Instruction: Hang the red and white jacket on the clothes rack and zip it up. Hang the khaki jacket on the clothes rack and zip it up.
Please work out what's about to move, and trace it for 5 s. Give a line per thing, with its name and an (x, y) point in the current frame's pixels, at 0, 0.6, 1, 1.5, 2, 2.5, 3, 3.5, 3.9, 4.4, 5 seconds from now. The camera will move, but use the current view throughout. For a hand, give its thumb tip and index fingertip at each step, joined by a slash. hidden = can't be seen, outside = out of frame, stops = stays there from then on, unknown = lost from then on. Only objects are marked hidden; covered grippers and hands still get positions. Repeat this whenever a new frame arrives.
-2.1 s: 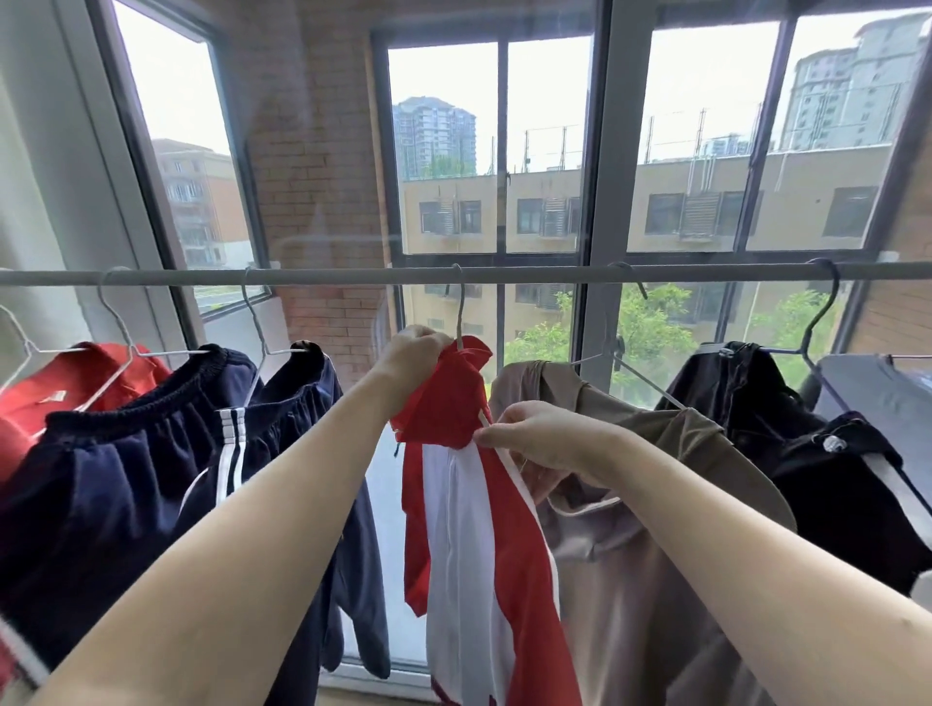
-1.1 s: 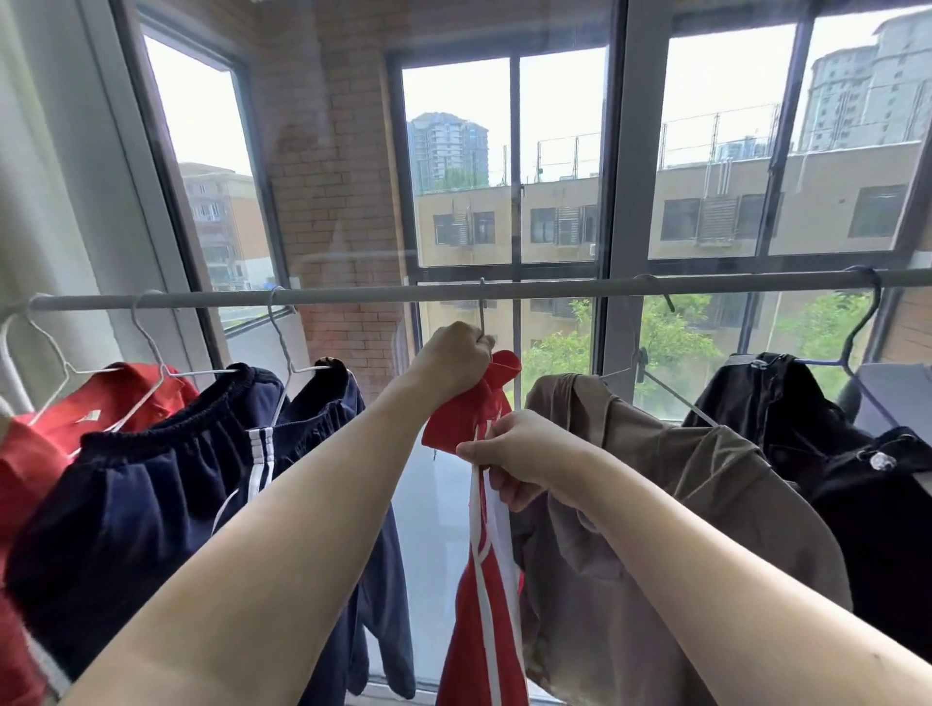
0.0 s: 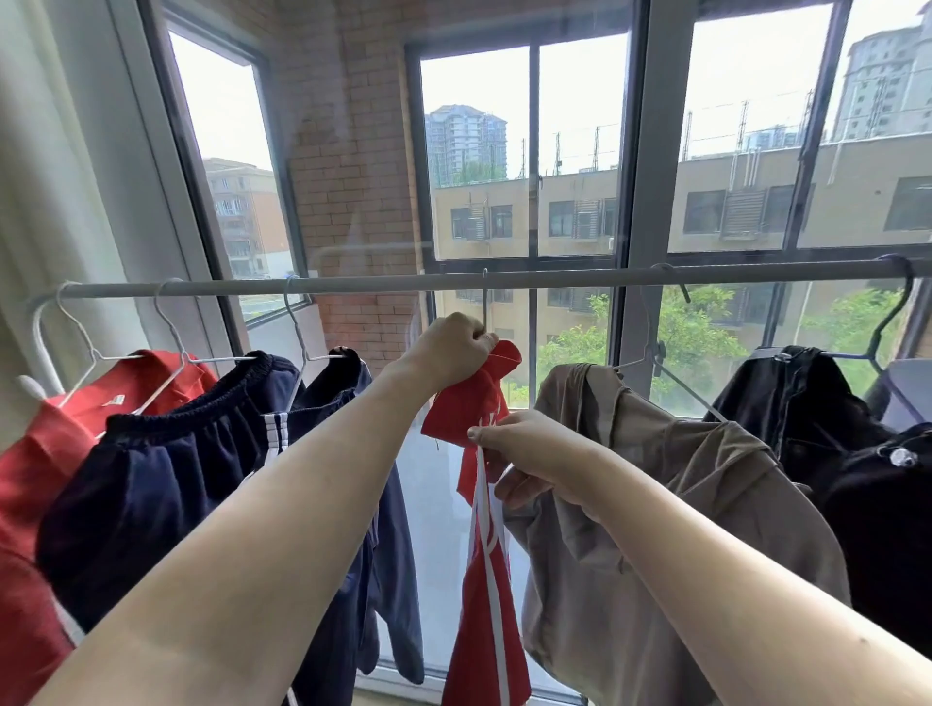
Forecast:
red and white jacket on a hanger: (484, 536) (486, 540) (488, 537) (412, 452) stops
khaki jacket on a hanger: (626, 568) (626, 568) (626, 568) (626, 568) (631, 546) (642, 534) (658, 557) (702, 590) (720, 651) (674, 700) (559, 616)
left hand: (495, 330)/(484, 355) (495, 335)/(486, 355) (485, 316)/(473, 322) (626, 326)/(618, 345) (650, 346)/(633, 363) (655, 314)/(662, 336) (644, 380)/(659, 398) (654, 453)/(650, 451) (711, 499)/(730, 516) (808, 472)/(842, 510) (688, 372)/(691, 399)
right hand: (466, 431)/(475, 453) (477, 419)/(489, 452) (541, 406)/(548, 424) (770, 404)/(760, 401) (714, 438)/(729, 457) (729, 378)/(767, 401) (737, 422)/(766, 431) (842, 428)/(827, 421) (865, 440)/(814, 406) (790, 409)/(779, 420) (703, 395)/(665, 393)

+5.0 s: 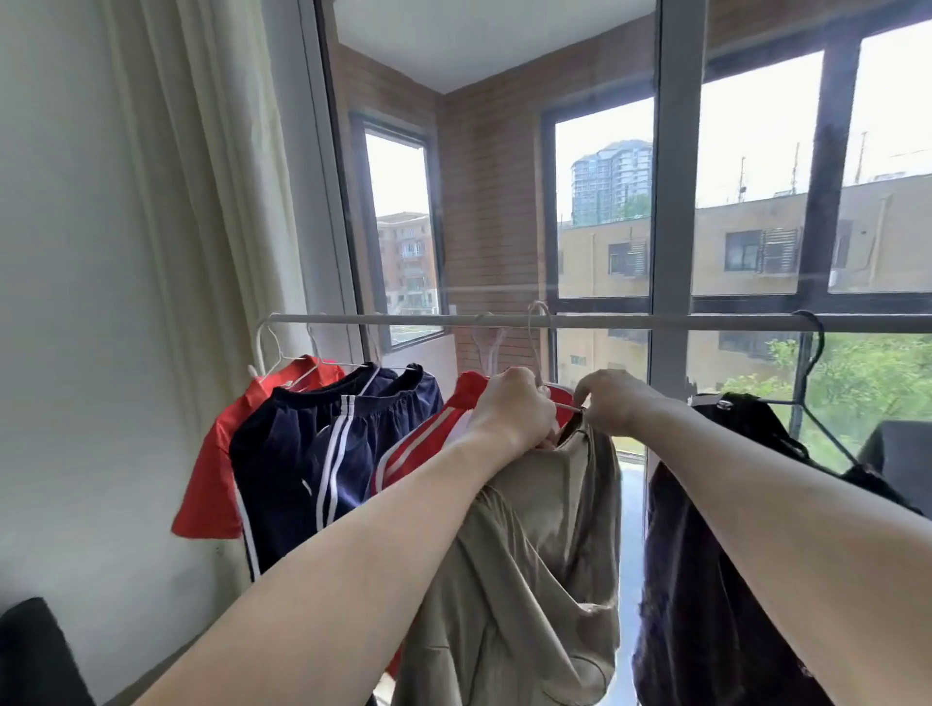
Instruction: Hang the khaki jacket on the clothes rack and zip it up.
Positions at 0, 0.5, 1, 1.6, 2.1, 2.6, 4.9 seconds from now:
khaki jacket on a hanger: (517, 582) (557, 558) (582, 551) (585, 539) (591, 537) (589, 539) (617, 556)
left hand: (541, 385)/(547, 404) (576, 364)/(579, 382) (599, 350)/(598, 365) (598, 366)/(601, 380) (592, 366)/(592, 381) (591, 368)/(593, 382) (620, 384)/(622, 394)
right hand: (595, 411)/(574, 408) (621, 402)/(604, 372) (642, 395)/(628, 366) (649, 406)/(631, 405) (642, 415)/(619, 418) (634, 421)/(615, 426) (650, 434)/(639, 432)

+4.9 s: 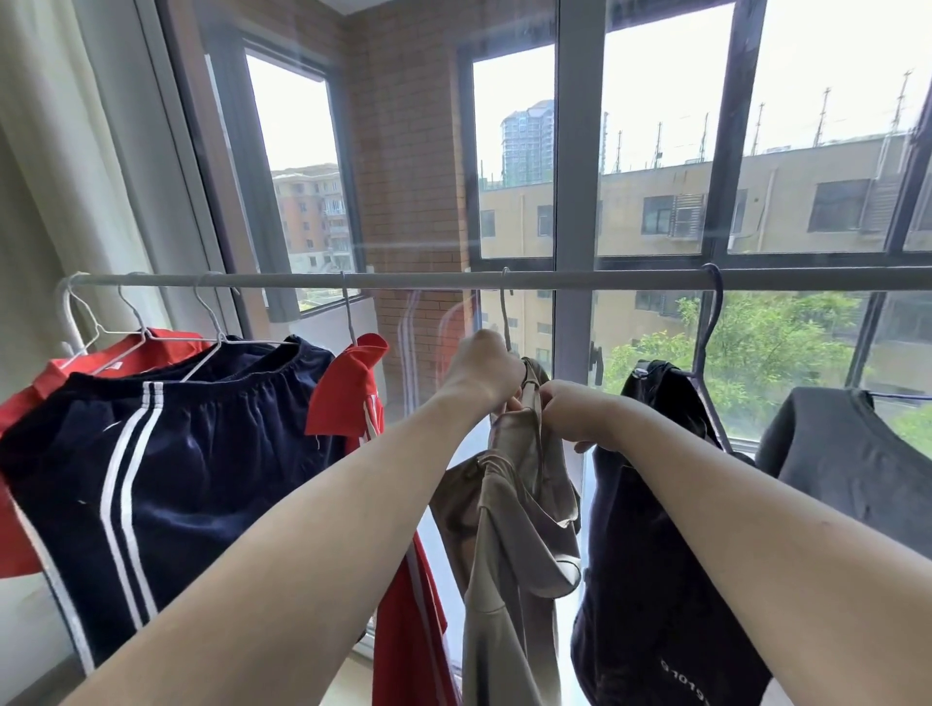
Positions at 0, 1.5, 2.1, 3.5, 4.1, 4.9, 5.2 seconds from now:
khaki jacket on a hanger: (513, 546) (502, 568) (477, 604) (551, 546) (599, 555) (580, 575) (580, 573)
left hand: (507, 356)/(510, 368) (489, 357)/(483, 375) (440, 412)/(453, 419) (476, 579)/(480, 562) (480, 592)/(487, 597) outside outside
right hand: (541, 415)/(530, 412) (535, 412)/(529, 406) (480, 422)/(477, 385) (460, 644)/(460, 630) (514, 634)/(513, 665) (493, 661)/(489, 700) (494, 668)/(489, 703)

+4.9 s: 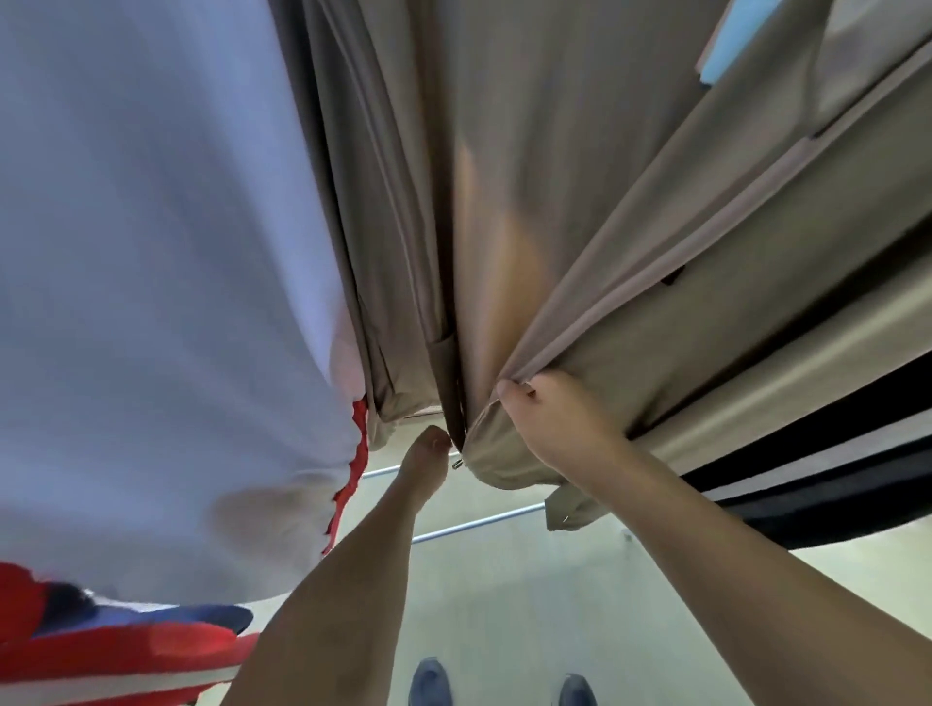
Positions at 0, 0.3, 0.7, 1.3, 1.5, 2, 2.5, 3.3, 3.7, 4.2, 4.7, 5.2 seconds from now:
khaki jacket on a hanger: (553, 233) (559, 227) (579, 229) (612, 204) (605, 203) (596, 201) (600, 179) (619, 184) (620, 185) (609, 187) (628, 182) (628, 187)
left hand: (440, 443)/(449, 452) (471, 424)/(463, 424) (455, 415)/(461, 434) (461, 425)/(451, 435) (471, 436)/(480, 423) (517, 521)/(506, 516) (485, 419)/(467, 452) (554, 402)/(530, 428) (564, 384)/(541, 419) (552, 391)/(525, 413) (553, 408)/(539, 446) (559, 412)/(552, 453)
right hand: (505, 376)/(524, 419) (510, 383)/(532, 422) (505, 528)/(497, 524) (558, 489)/(544, 498) (564, 465)/(553, 485) (568, 418)/(540, 433) (537, 514)/(536, 555) (536, 478)/(547, 502) (542, 473)/(561, 494) (553, 508)/(555, 541) (580, 423)/(566, 488) (577, 438)/(588, 496)

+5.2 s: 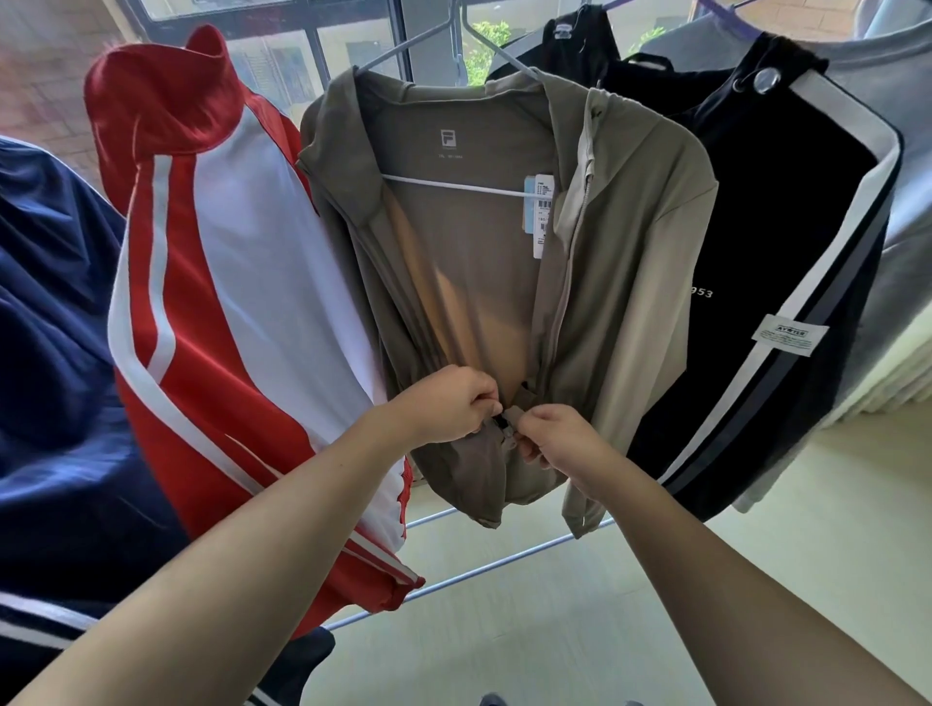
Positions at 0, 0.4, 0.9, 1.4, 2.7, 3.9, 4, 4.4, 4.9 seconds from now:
left hand: (498, 401)/(492, 419) (509, 409)/(500, 420) (512, 399)/(501, 409) (507, 405)/(494, 415) (503, 411)/(494, 422) (505, 416)/(496, 427) (508, 420)/(499, 431) (505, 420)/(497, 428) (507, 413)/(498, 424)
right hand: (511, 415)/(517, 442) (524, 433)/(528, 461) (525, 418)/(530, 442) (524, 408)/(530, 439) (520, 401)/(521, 439) (516, 438)/(530, 467) (513, 428)/(525, 463) (519, 424)/(516, 457) (528, 424)/(508, 434)

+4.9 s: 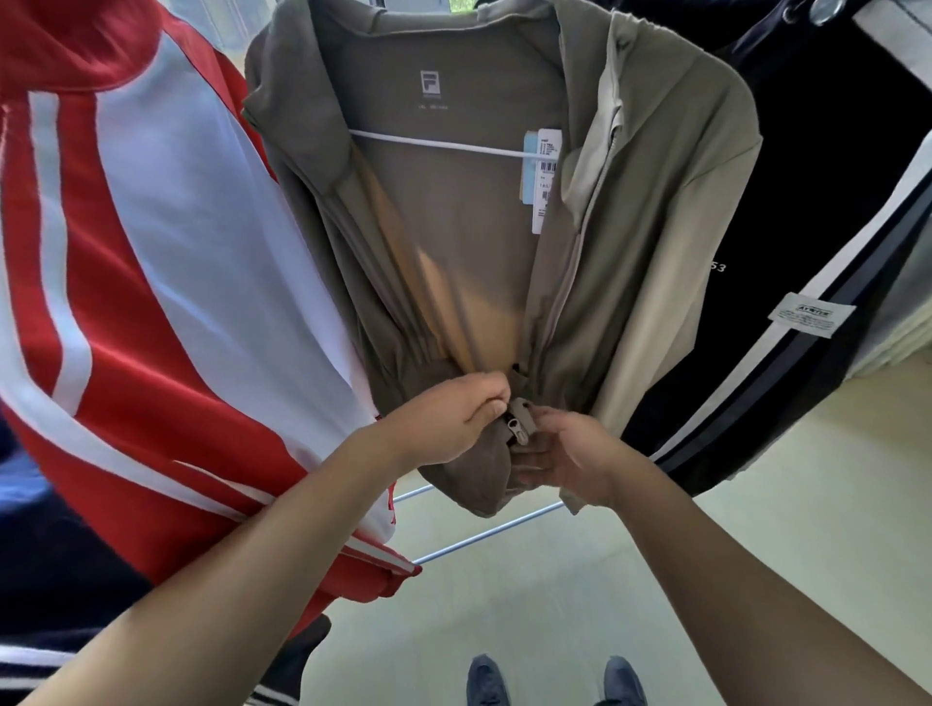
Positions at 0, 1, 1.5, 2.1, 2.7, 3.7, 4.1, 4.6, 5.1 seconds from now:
khaki jacket on a hanger: (499, 255) (500, 248) (500, 248) (505, 252) (490, 258) (482, 265) (485, 270) (485, 272) (495, 273)
left hand: (503, 404)/(494, 416) (477, 406)/(499, 405) (490, 376)/(494, 399) (441, 397)/(440, 406) (443, 437)/(447, 451) (414, 438)/(416, 458) (417, 436)/(410, 460) (404, 446)/(405, 470) (404, 435)/(410, 460)
right hand: (525, 414)/(503, 424) (519, 392)/(496, 436) (504, 418)/(491, 408) (502, 401)/(487, 399) (447, 432)/(474, 439) (425, 449)/(445, 461) (418, 430)/(429, 450) (415, 432)/(435, 449) (415, 433)/(440, 446)

